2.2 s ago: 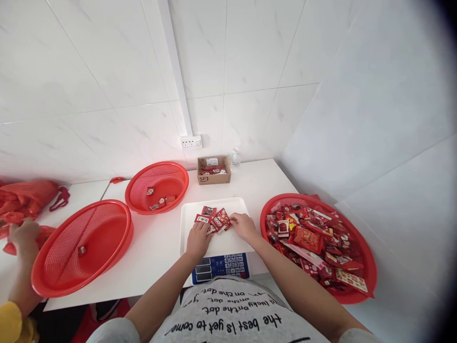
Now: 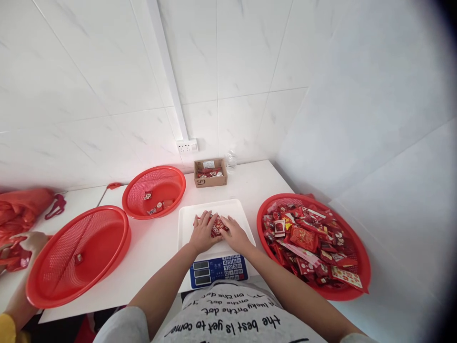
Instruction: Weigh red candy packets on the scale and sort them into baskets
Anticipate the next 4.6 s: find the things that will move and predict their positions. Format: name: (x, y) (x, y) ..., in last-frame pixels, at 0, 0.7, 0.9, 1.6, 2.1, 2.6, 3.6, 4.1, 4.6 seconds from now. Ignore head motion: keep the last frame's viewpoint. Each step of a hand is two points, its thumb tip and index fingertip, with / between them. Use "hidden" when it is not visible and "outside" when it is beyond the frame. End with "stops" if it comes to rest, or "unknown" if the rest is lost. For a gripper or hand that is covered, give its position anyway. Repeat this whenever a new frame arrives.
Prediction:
left hand: (223, 237)/(217, 215) (225, 229)/(221, 217) (225, 230)/(221, 216) (225, 225)/(220, 217) (224, 225)/(217, 211) (223, 227)/(217, 213) (213, 226)/(205, 210) (210, 233)/(203, 215) (211, 232)/(205, 215)
right hand: (222, 230)/(219, 217) (257, 240)/(254, 228) stops

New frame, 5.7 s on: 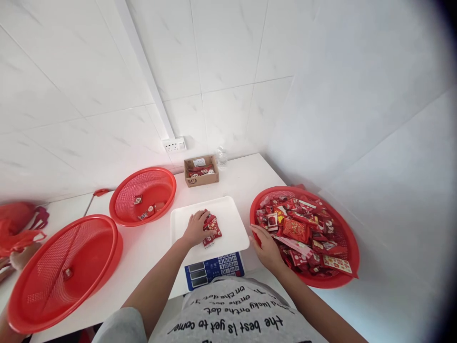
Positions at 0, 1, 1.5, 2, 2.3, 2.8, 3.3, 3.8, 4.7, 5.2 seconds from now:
left hand: (215, 231)/(210, 212) (219, 235)/(216, 218) (222, 226)/(214, 211) (211, 232)/(205, 216) (199, 246)/(199, 229) (197, 251)/(199, 232) (187, 243)/(196, 233) (189, 242)/(193, 229) (199, 242)/(197, 221) (199, 244)/(195, 221)
right hand: (251, 236)/(248, 227) (251, 237)/(247, 227) (251, 236)/(247, 228) (245, 236)/(241, 226) (222, 221)/(210, 213) (215, 217)/(208, 212) (200, 226)/(199, 216) (201, 226)/(202, 217) (209, 233)/(207, 221) (210, 232)/(209, 221)

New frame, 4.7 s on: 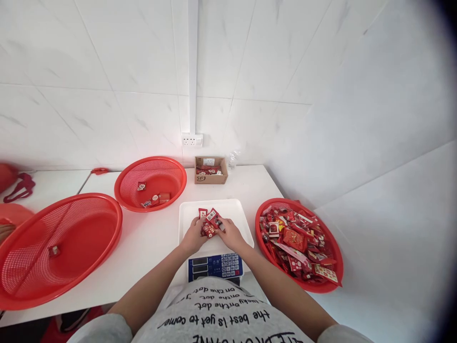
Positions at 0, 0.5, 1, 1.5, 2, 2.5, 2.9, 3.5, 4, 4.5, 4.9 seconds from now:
red plastic mesh basket: (57, 251) (57, 251) (57, 251) (57, 251) (57, 251) (57, 251) (60, 267) (67, 267) (104, 271) (106, 276) (106, 269)
left hand: (207, 237)/(207, 217) (209, 239)/(206, 216) (208, 232)/(206, 215) (174, 226)/(171, 214) (160, 214)/(160, 215) (147, 211)/(149, 213) (140, 213)/(128, 209) (148, 217)/(145, 212) (146, 217)/(135, 210) (172, 252)/(163, 227) (164, 245)/(164, 218)
right hand: (218, 230)/(217, 218) (220, 229)/(218, 218) (220, 231)/(219, 218) (265, 244)/(265, 236) (269, 247)/(269, 242) (270, 248)/(268, 244) stops

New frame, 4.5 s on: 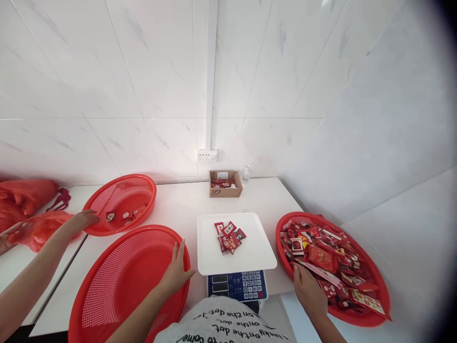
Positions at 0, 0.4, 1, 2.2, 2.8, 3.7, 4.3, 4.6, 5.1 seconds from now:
red plastic mesh basket: (130, 288) (132, 280) (161, 227) (176, 201) stops
bunch of small red candy packets: (229, 237) (229, 237) (229, 237) (229, 237) (237, 238) (240, 238) (204, 207) (192, 213) (186, 210)
left hand: (192, 266)/(182, 239) (186, 258)/(184, 230) (184, 227)/(195, 207) (190, 221)/(193, 222) (232, 250)/(227, 242) (254, 258)/(251, 235) (215, 213)/(210, 207) (198, 212)/(192, 207) (207, 220)/(205, 213)

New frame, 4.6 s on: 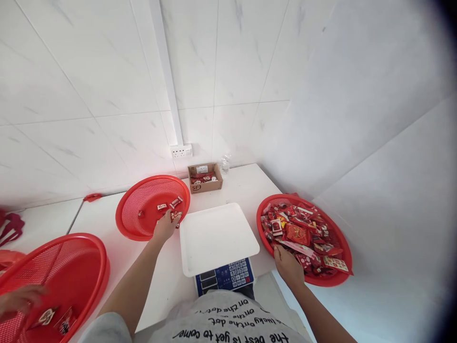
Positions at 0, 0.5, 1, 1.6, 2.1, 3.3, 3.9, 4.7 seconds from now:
large red and yellow packet: hidden hidden hidden hidden hidden (219, 242) (204, 237) (194, 242)
small red and white candy packet: hidden hidden hidden hidden hidden (235, 231) (229, 236) (230, 242)
left hand: (178, 214)/(172, 210) (188, 222)/(185, 214) (229, 235)/(226, 226) (235, 252)/(230, 242) (241, 260)/(236, 251) (218, 267)/(218, 246) (221, 249)/(220, 237) (223, 256)/(223, 238)
right hand: (277, 249)/(273, 248) (276, 245)/(270, 244) (290, 226)/(286, 216) (267, 228)/(264, 217) (276, 216)/(272, 212) (227, 235)/(228, 220) (228, 243)/(224, 229) (282, 238)/(279, 228)

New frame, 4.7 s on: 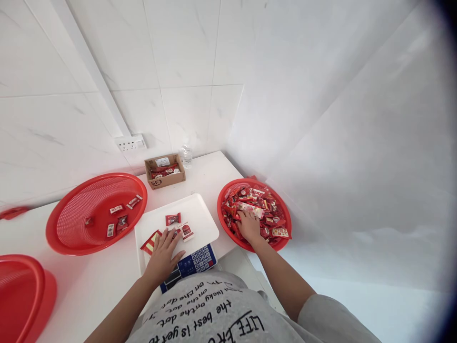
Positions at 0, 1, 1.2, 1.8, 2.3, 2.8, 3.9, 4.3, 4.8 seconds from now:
red plastic mesh basket: (97, 213) (97, 213) (97, 213) (97, 213) (97, 213) (97, 213) (97, 213) (82, 221) outside
red plastic mesh basket: (19, 300) (19, 300) (19, 300) (19, 300) (19, 300) (19, 300) outside outside (46, 321)
bunch of small red candy packets: (121, 217) (121, 217) (121, 217) (121, 217) (121, 217) (121, 217) (121, 217) (121, 217) outside
large red and yellow packet: (152, 243) (157, 245) (158, 247) (157, 244) (160, 232) (160, 236) stops
small dark red candy packet: (173, 219) (173, 219) (173, 219) (173, 219) (179, 214) (184, 217) stops
left hand: (182, 251)/(182, 233) (168, 262)/(168, 246) (167, 263)/(164, 247) (180, 246)/(176, 228) (190, 238)/(187, 222) (166, 243)/(159, 226) (49, 279)/(76, 246) (49, 278)/(56, 261) (3, 281)/outside
right hand: (239, 221)/(236, 212) (184, 227)/(183, 217) (199, 220)/(198, 213) (229, 227)/(230, 221) stops

